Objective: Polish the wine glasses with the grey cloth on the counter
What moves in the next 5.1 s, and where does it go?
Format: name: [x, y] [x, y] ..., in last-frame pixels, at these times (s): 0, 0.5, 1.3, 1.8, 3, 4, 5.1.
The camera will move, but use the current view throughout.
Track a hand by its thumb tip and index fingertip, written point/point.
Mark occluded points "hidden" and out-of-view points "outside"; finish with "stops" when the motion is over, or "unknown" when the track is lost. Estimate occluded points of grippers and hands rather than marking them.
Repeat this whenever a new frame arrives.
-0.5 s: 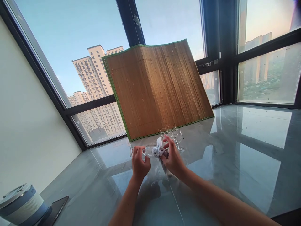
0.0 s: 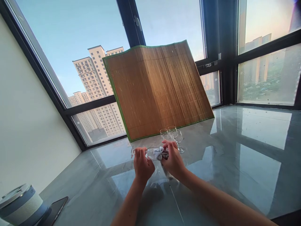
grey cloth: [161, 153] [152, 156] [156, 160] [156, 158] [155, 165] [163, 149] [191, 135]
clear wine glass: [149, 153] [146, 154] [148, 156] [149, 156] [140, 155] [154, 156] [169, 154]
left hand: [146, 159]/[148, 152] [144, 159]/[146, 152] [149, 164]/[150, 155] [151, 159]/[150, 159] [144, 153]/[140, 155] [163, 165]/[162, 160] [168, 169]/[170, 167]
right hand: [163, 156]/[161, 144] [160, 166]/[153, 146] [160, 173]/[152, 144] [158, 170]/[151, 149] [158, 172]/[150, 146] [162, 156]/[162, 133] [190, 136]/[197, 131]

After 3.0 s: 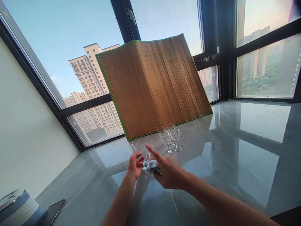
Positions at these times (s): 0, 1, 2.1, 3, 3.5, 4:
grey cloth: [151, 165] [160, 148] [189, 133] [187, 133] stops
clear wine glass: [137, 155] [151, 155] [167, 153] [167, 143] [159, 144] [147, 144]
left hand: [141, 153]/[138, 154] [161, 164]/[160, 159] [166, 168]/[167, 166] [182, 174]/[181, 156] [174, 172]/[172, 157] [158, 164]/[157, 154]
right hand: [154, 172]/[146, 146] [159, 155]/[159, 132] [188, 133]/[195, 128] [186, 135]/[190, 129] stops

